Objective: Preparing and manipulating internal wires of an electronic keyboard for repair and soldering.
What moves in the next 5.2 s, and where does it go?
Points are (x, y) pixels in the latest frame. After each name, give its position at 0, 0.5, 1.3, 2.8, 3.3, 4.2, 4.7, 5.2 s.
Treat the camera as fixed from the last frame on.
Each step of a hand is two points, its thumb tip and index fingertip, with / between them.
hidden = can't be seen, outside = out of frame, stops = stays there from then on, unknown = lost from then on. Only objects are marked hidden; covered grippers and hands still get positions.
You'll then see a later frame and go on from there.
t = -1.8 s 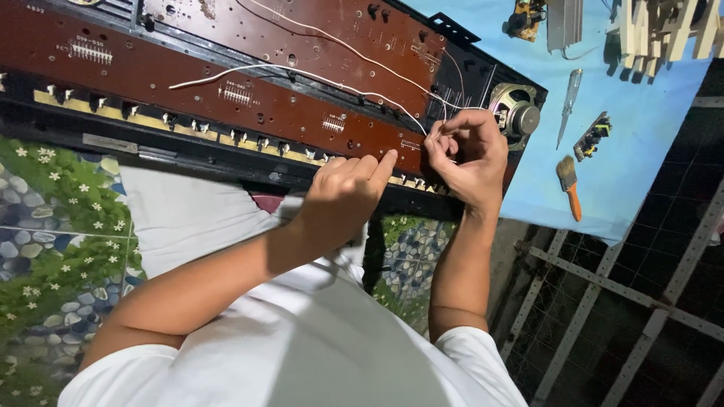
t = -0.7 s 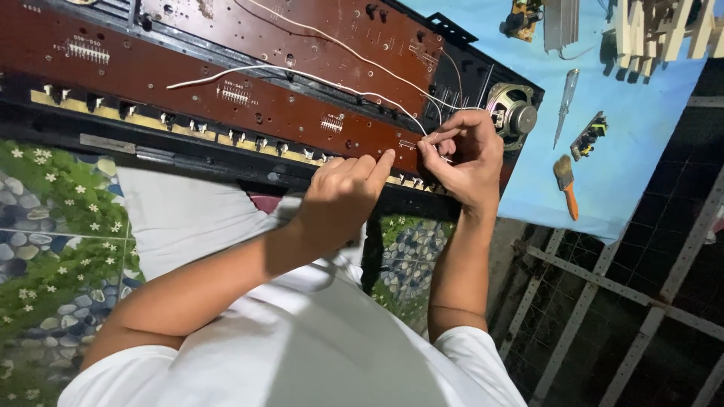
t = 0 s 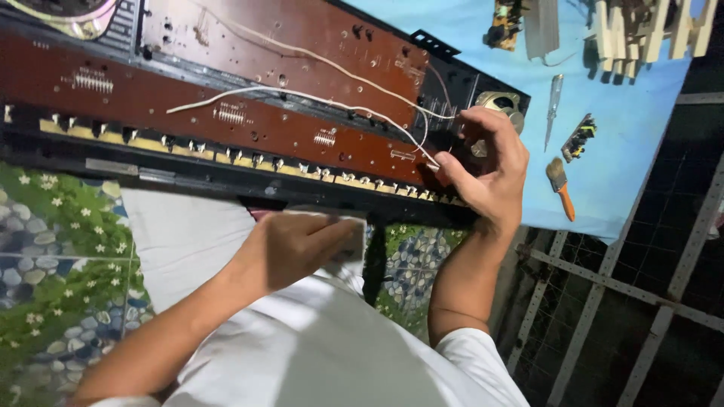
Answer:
left hand: (341, 234)/(354, 224) (227, 209)/(211, 203) (202, 163)/(188, 173) (187, 156)/(182, 178) (193, 156)/(184, 176) (190, 153)/(183, 173) (194, 153)/(182, 163) (186, 152)/(174, 163)
right hand: (435, 147)/(464, 113) (527, 69)/(559, 42) outside outside outside outside outside outside

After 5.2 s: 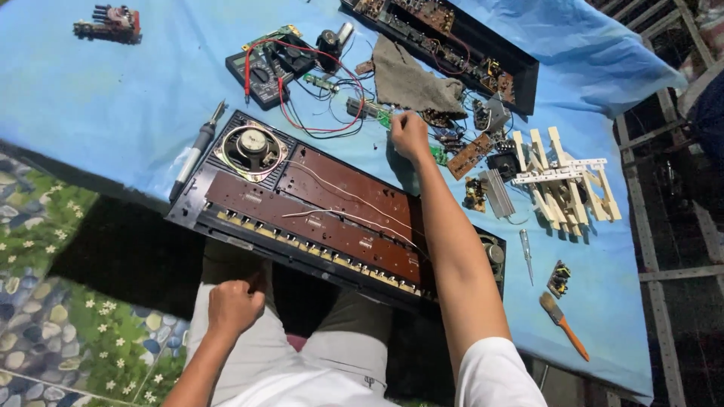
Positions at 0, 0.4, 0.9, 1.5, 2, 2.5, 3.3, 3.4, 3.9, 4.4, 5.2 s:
short white wire: (394, 118) (421, 100) (452, 217) (383, 354) (409, 369) (421, 372) (376, 366) (377, 365) (385, 365) (437, 289) (436, 260)
left hand: (254, 294)/(242, 304) (253, 293)/(245, 298) (274, 326)/(275, 314) (369, 405)/(371, 398) (366, 405)/(360, 406) outside outside outside (351, 402)/(349, 399) (306, 360)/(302, 362) (269, 339)/(257, 358)
right hand: (395, 118)/(396, 125) (422, 107)/(426, 93) (443, 230)/(449, 217) (379, 384)/(390, 360) (418, 365)/(442, 355) (442, 365)/(469, 359) (372, 401)/(375, 387) (373, 401)/(373, 387) (375, 397)/(376, 392) (436, 295)/(433, 294) (419, 277)/(421, 275)

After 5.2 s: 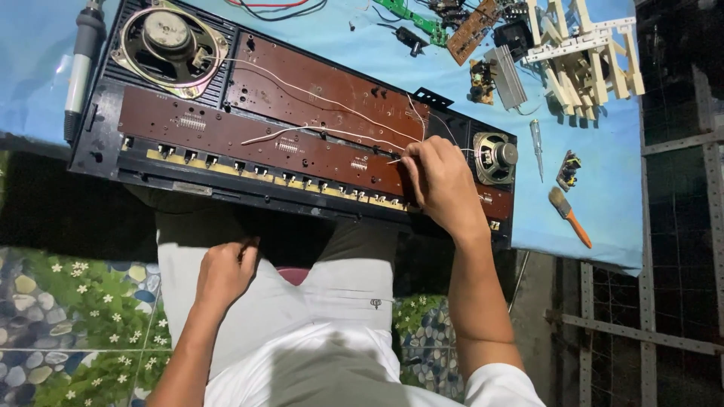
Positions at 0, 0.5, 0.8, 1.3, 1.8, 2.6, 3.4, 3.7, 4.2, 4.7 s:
short white wire: (423, 133) (413, 133) (409, 135) (403, 139) (407, 133) (401, 136) (410, 138) stops
left hand: (252, 248)/(244, 267) (246, 251)/(238, 275) (254, 247)/(252, 256) (381, 218)/(370, 170) (400, 214)/(387, 163) (397, 208)/(393, 163) stops
right hand: (404, 157)/(406, 154) (399, 157)/(402, 153) (396, 161)/(398, 155) (392, 166)/(393, 162) (411, 161)/(404, 135) (400, 135)/(396, 123) (416, 125)/(409, 120) stops

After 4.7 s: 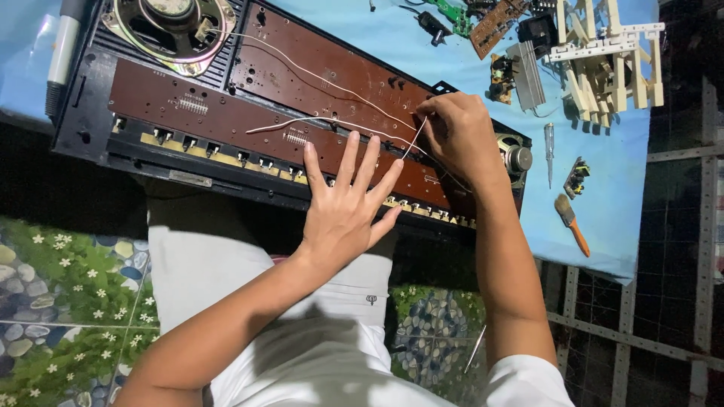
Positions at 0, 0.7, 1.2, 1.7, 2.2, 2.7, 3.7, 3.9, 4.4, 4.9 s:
right hand: (429, 119)/(422, 110) (427, 113)/(418, 108) (423, 108)/(417, 104) (418, 108)/(418, 102) (419, 114)/(417, 104) (414, 110)/(413, 104) (416, 112)/(415, 114) (414, 122)/(413, 119) (432, 128)/(415, 115) (461, 167)/(450, 133)

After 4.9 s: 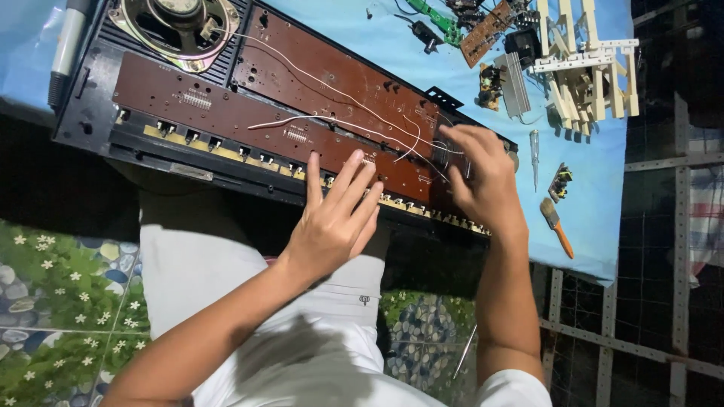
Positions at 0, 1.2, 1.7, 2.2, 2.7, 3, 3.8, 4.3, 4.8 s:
short yellow wire: hidden hidden hidden outside outside (513, 70) (355, 301) (379, 280) (391, 275)
left hand: (376, 204)/(383, 183) (243, 236)/(241, 232) (241, 236)/(240, 232) (240, 237)/(237, 233) (240, 237)/(240, 231) (270, 253)/(267, 232) (355, 310)/(335, 320) (348, 303)/(332, 307) (354, 309)/(335, 313)
right hand: (454, 164)/(443, 131) (386, 3)/outside outside outside outside (516, 79)/(524, 76) (367, 266)/(372, 263) (400, 264)/(397, 261) (422, 259)/(416, 260)

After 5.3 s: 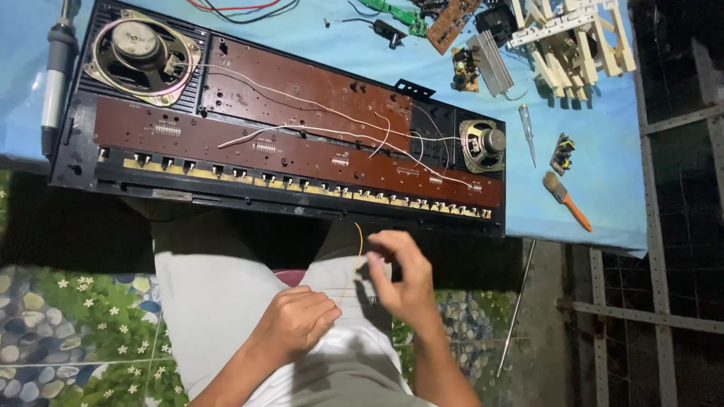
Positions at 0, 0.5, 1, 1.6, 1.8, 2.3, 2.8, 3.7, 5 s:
short yellow wire: (359, 258) (356, 277) (387, 179) (381, 114) (384, 113) (387, 105) (380, 98) (373, 111) (378, 117)
left hand: (337, 309)/(325, 321) (333, 315)/(318, 330) (318, 279)/(315, 268) (349, 197)/(340, 168) (359, 198)/(343, 163) (368, 194)/(350, 154) (370, 194)/(358, 153) (373, 193)/(360, 151) (378, 195)/(361, 150)
right hand: (371, 258)/(372, 239) (355, 266)/(354, 258) (389, 189)/(396, 173) (369, 146)/(374, 137) (373, 145)/(377, 136) (378, 143)/(382, 134) (365, 137)/(371, 130) (369, 120)/(382, 97) (366, 105)/(356, 87)

